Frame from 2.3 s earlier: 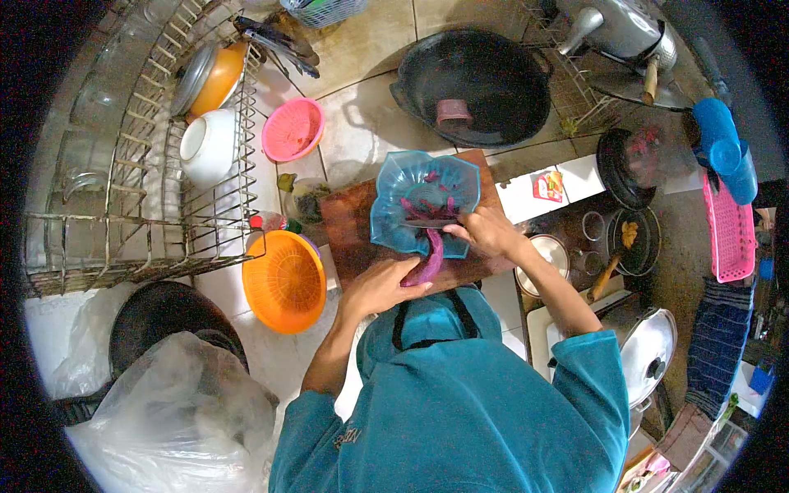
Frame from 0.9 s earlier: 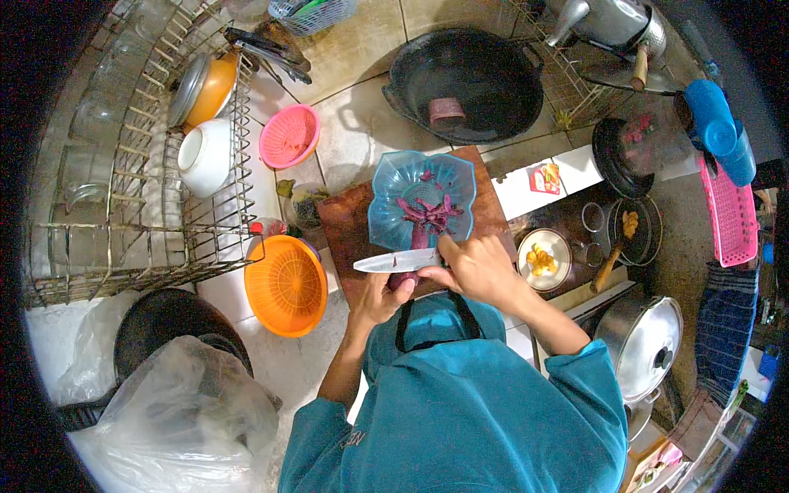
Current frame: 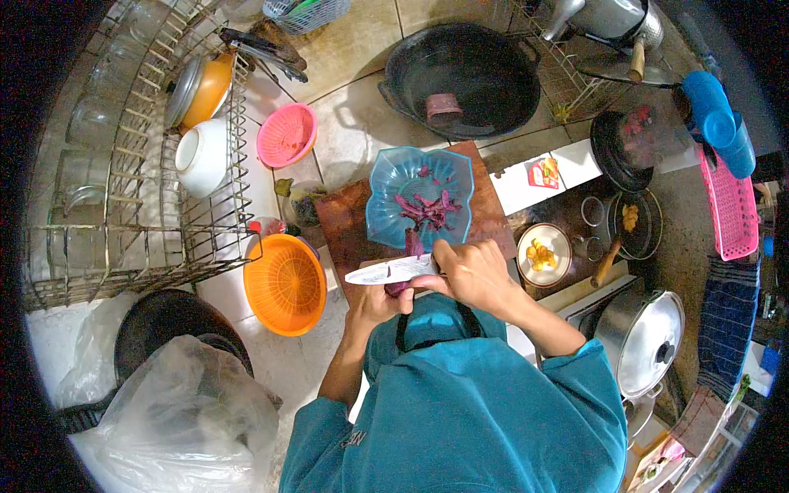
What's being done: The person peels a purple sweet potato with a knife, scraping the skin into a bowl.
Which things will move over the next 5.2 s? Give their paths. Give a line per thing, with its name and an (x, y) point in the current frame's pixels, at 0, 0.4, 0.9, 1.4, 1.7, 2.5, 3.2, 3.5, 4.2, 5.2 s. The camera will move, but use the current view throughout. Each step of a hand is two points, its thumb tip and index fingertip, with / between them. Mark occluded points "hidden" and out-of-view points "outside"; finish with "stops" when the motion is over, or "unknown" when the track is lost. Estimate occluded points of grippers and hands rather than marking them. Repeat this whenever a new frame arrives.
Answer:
purple sweet potato: (407, 266) (408, 279) (414, 275) (394, 244) (390, 259) (389, 274) (383, 275) (389, 275) (387, 237) (399, 229)
kitchen knife: (413, 267) (424, 271) (446, 251) (455, 187) (455, 203) (413, 216) (407, 209) (411, 207) (414, 184) (443, 198)
left hand: (416, 293)/(409, 264) (425, 302)/(415, 277) (413, 299)/(409, 268) (408, 242)/(407, 227) (384, 222)/(398, 224) (387, 230)/(403, 232) (379, 228)/(402, 234) (381, 228)/(403, 234) (387, 230)/(389, 220) (390, 240)/(397, 218)
right hand: (413, 286)/(450, 263) (425, 289)/(457, 265) (431, 256)/(435, 248) (433, 208)/(435, 217) (439, 207)/(442, 207) (415, 225)/(427, 188) (411, 225)/(416, 195) (414, 220)/(418, 193) (421, 200)/(407, 191) (457, 203)/(465, 244)

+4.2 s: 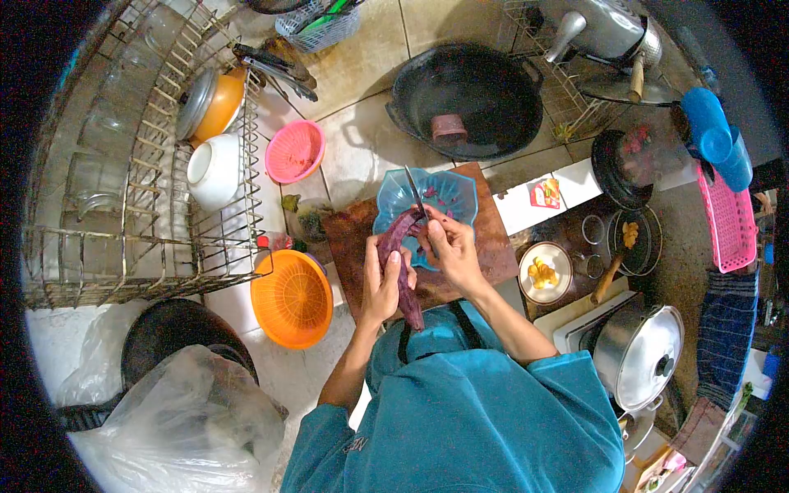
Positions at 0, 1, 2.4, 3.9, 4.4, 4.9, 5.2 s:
purple sweet potato: (394, 256) (406, 250) (395, 256) (381, 270) (384, 260) (386, 252) (405, 253)
kitchen knife: (422, 207) (449, 221) (420, 206) (443, 216) (440, 219) (439, 203) (443, 194)
left hand: (395, 250)/(396, 240) (398, 260)/(405, 239) (388, 232)/(404, 224) (370, 234)/(395, 237) (376, 237)/(389, 231) (397, 249)/(396, 228) (417, 275)/(407, 247)
right hand: (428, 222)/(414, 213) (462, 226)/(469, 264) (425, 221)/(422, 214) (443, 218)/(445, 223) (444, 224)/(443, 227) (428, 217)/(424, 230) (424, 209)/(421, 218)

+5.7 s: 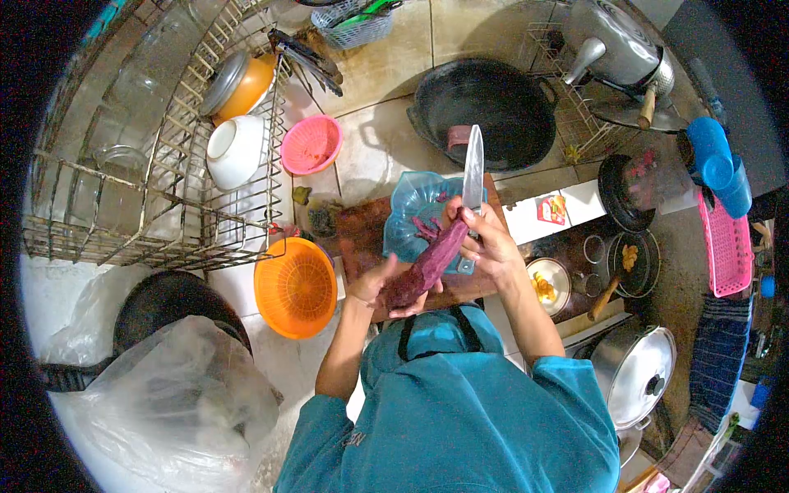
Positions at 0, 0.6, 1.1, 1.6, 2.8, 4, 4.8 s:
purple sweet potato: (428, 265) (436, 242) (415, 255) (425, 252) (417, 254) (435, 252) (436, 259)
kitchen knife: (472, 190) (471, 202) (448, 232) (428, 264) (425, 273) (429, 269) (430, 266)
left hand: (394, 265)/(434, 287) (438, 270)/(417, 243) (413, 260)/(427, 251) (422, 275)/(428, 262) (427, 279)/(419, 264) (434, 276)/(438, 277) (434, 280)/(443, 276)
right hand: (466, 208)/(451, 207) (455, 221)/(451, 227) (462, 246)/(469, 236) (442, 279)/(456, 265) (434, 291)/(464, 280) (440, 286)/(469, 272) (438, 282)/(469, 272)

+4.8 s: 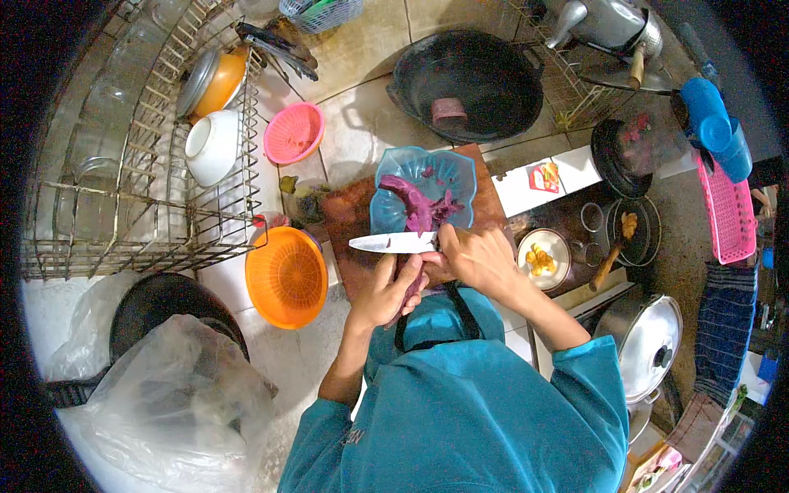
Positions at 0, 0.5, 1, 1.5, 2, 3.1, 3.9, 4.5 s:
kitchen knife: (414, 242) (415, 243) (434, 224) (425, 218) (421, 212) (427, 209) (428, 211) (433, 194)
left hand: (418, 257)/(430, 252) (429, 268)/(432, 255) (420, 262)/(415, 248) (422, 261)/(400, 241) (418, 260)/(403, 239) (414, 257)/(401, 259) (414, 258)/(397, 252) (416, 263)/(399, 252)
right hand: (423, 259)/(456, 246) (428, 260)/(460, 244) (438, 240)/(468, 224) (433, 234)/(461, 216) (433, 225)/(459, 206) (439, 223)/(458, 204) (432, 221)/(456, 217) (421, 214)/(438, 201)

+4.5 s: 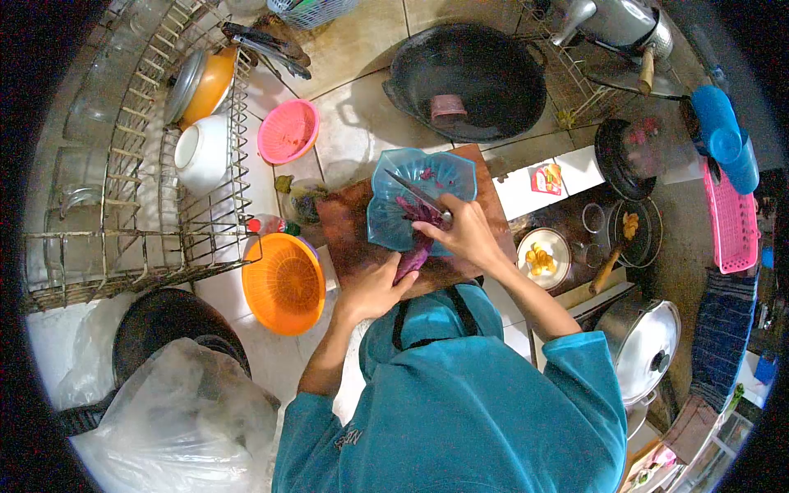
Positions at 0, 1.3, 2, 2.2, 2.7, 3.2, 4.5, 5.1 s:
purple sweet potato: (419, 251) (403, 265) (389, 251) (376, 238) (334, 244) (333, 241) (328, 243) (339, 234)
kitchen knife: (432, 203) (436, 198) (453, 182) (457, 181) (421, 206) (395, 241) (402, 249) (395, 240)
left hand: (415, 274)/(397, 261) (387, 265)/(397, 280) (344, 243)/(397, 240) (317, 275)/(362, 221) (334, 222)/(327, 222) (329, 216)/(333, 224) (331, 219)/(331, 231) (346, 210)/(345, 222)
right hand: (420, 225)/(437, 211) (421, 223)/(422, 218) (438, 206)/(442, 223) (438, 201)/(440, 218) (428, 229)/(439, 223) (409, 259)/(418, 249) (418, 269)/(429, 250) (415, 255)/(415, 227)

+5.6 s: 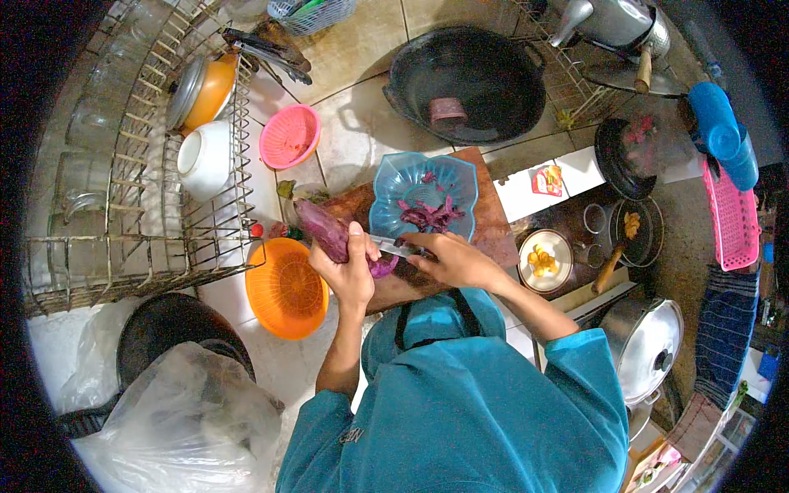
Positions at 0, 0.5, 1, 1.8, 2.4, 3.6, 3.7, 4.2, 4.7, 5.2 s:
purple sweet potato: (344, 242) (339, 244) (343, 249) (329, 241) (331, 247) (404, 241) (398, 245) (387, 242) (386, 248) (392, 256)
kitchen knife: (399, 248) (400, 245) (420, 240) (420, 232) (421, 226) (468, 179) (460, 186) (481, 183) (445, 192) (461, 180)
left hand: (354, 223)/(350, 236) (350, 225)/(347, 235) (338, 225)/(335, 225) (296, 212)/(313, 221) (307, 218)/(322, 229) (350, 256)/(390, 231) (368, 245)/(400, 241) (386, 250)/(388, 243) (374, 246)/(401, 238) (374, 256)/(393, 228)
right hand: (414, 261)/(407, 238) (415, 254)/(404, 237) (434, 241)/(420, 250) (437, 245)/(435, 218) (432, 246)/(435, 212) (455, 200)/(454, 189) (447, 206)/(446, 190) (463, 205)/(460, 190) (447, 215)/(462, 210) (449, 203)/(459, 196)

